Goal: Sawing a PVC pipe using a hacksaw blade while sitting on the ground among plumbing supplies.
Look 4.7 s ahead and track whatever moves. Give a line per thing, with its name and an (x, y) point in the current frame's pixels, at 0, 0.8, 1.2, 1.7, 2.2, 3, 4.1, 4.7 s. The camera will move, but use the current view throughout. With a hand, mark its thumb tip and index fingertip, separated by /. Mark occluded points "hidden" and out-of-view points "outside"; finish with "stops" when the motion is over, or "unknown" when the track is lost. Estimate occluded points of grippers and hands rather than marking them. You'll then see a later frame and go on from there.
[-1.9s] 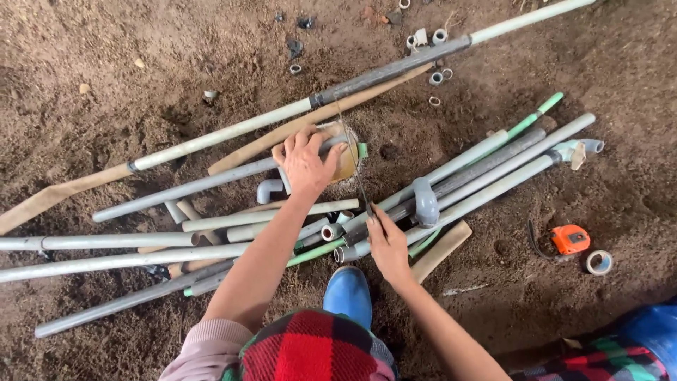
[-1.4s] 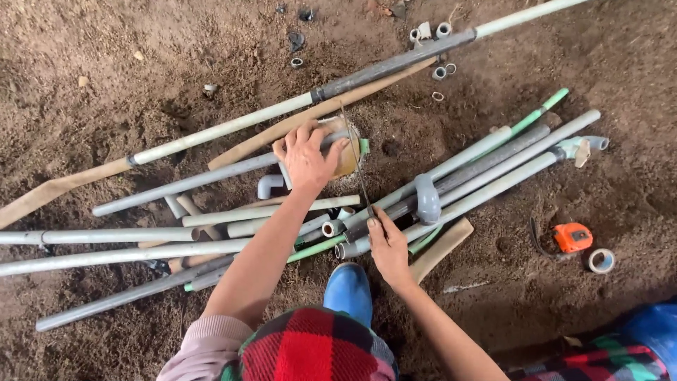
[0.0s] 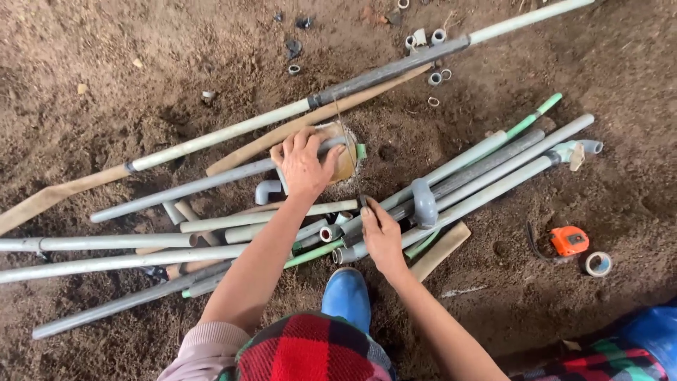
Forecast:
hacksaw blade: (350, 151) (352, 155) (358, 168) (357, 167) (371, 171) (356, 171) (353, 148) (356, 173)
right hand: (366, 211)/(367, 202) (372, 211)/(370, 202) (374, 215)/(372, 207) (374, 216)/(373, 208) (389, 223)/(388, 207) (375, 223)/(376, 205) (375, 207)/(375, 191) (372, 220)/(375, 202)

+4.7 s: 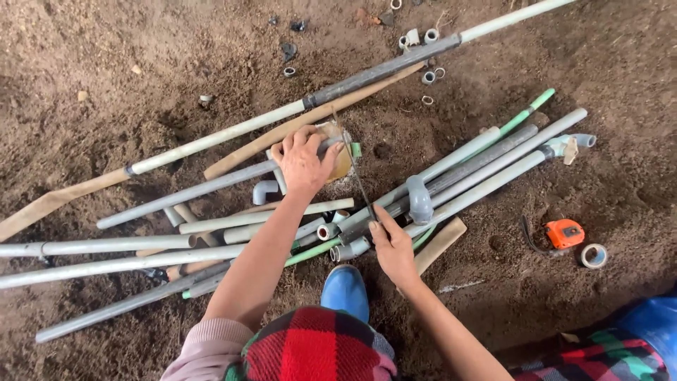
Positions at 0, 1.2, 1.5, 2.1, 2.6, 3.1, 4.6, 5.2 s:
hacksaw blade: (355, 173) (356, 168) (352, 152) (358, 166) (354, 153) (350, 144) (359, 171) (354, 152)
right hand: (373, 219)/(375, 201) (372, 219)/(376, 202) (369, 207)/(373, 190) (374, 221)/(377, 203) (371, 210)/(373, 193) (368, 204)/(371, 187) (376, 225)/(380, 207) (374, 206)/(376, 190)

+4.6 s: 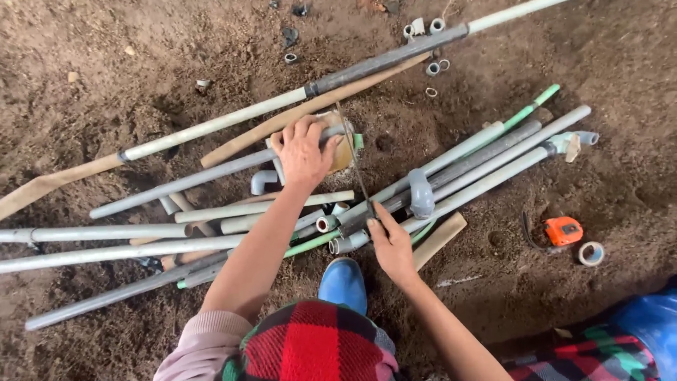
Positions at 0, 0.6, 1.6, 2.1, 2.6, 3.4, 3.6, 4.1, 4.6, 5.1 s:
hacksaw blade: (355, 164) (351, 145) (355, 161) (356, 167) (359, 164) (355, 162) (358, 163) (354, 147) (353, 149) (354, 160)
right hand: (371, 219)/(375, 201) (369, 200)/(372, 184) (366, 211)/(370, 193) (368, 217)/(372, 201) (363, 208)/(369, 192) (365, 219)/(370, 202) (373, 218)/(377, 201) (372, 200)/(374, 184) (366, 203)/(371, 186) (368, 213)/(373, 198)

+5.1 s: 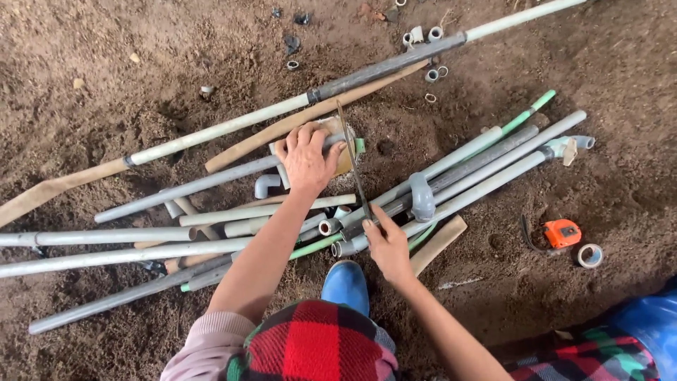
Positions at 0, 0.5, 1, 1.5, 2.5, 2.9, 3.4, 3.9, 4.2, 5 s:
hacksaw blade: (353, 164) (357, 166) (353, 156) (348, 145) (354, 158) (352, 154) (353, 164) (354, 168) (352, 157) (353, 156)
right hand: (368, 217)/(372, 202) (373, 220)/(376, 205) (370, 211)/(372, 197) (365, 200)/(369, 187) (369, 210)/(371, 198) (367, 208)/(371, 195) (367, 217)/(372, 206) (367, 220)/(370, 208) (364, 211)/(369, 200) (366, 209)/(369, 199)

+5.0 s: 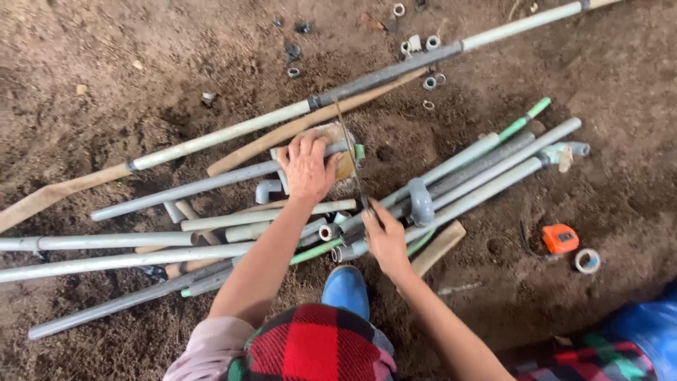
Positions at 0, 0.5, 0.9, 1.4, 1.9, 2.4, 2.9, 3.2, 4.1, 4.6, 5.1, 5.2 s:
right hand: (366, 211)/(369, 201) (368, 223)/(371, 213) (368, 221)/(370, 210) (366, 222)/(369, 212) (368, 225)/(368, 215) (369, 224)/(373, 209) (367, 219)/(371, 202) (367, 207)/(369, 192) (371, 224)/(374, 208) (370, 214)/(371, 198) (372, 221)/(374, 208) (371, 215)/(372, 201)

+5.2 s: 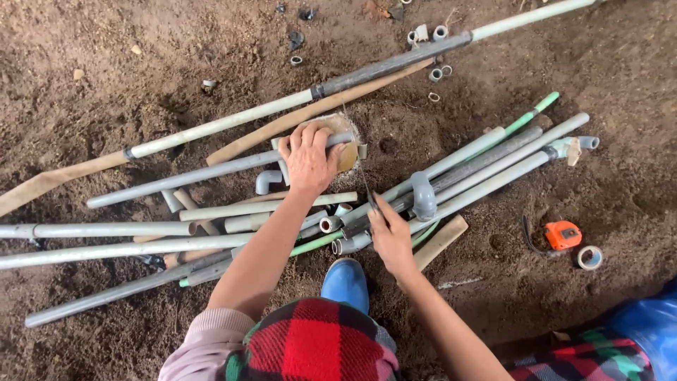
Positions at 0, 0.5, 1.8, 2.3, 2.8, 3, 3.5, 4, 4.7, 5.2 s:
hacksaw blade: (359, 159) (356, 148) hidden hidden (451, 145) (454, 131) (452, 124) (422, 132) (414, 130) (412, 135)
straight grey PVC pipe: (221, 169) (221, 170) (230, 181) (238, 168) (264, 163) (256, 150) (277, 137) (276, 136) (264, 143) (262, 144)
left hand: (345, 146)/(329, 132) (344, 145)/(328, 130) (354, 142)/(337, 119) (344, 160)/(339, 138) (321, 168)/(324, 147) (318, 147)/(318, 123) (347, 127)/(355, 104) (373, 117)/(371, 100) (374, 113)/(374, 109) (360, 120)/(368, 101)
right hand: (373, 211)/(374, 197) (372, 203)/(373, 188) (472, 310)/(480, 287) (591, 247)/(599, 232) (450, 203)/(450, 185) (452, 198)/(450, 184) (460, 180)/(453, 176) (447, 181)/(438, 171) (439, 182)/(432, 171) (436, 185)/(430, 174)

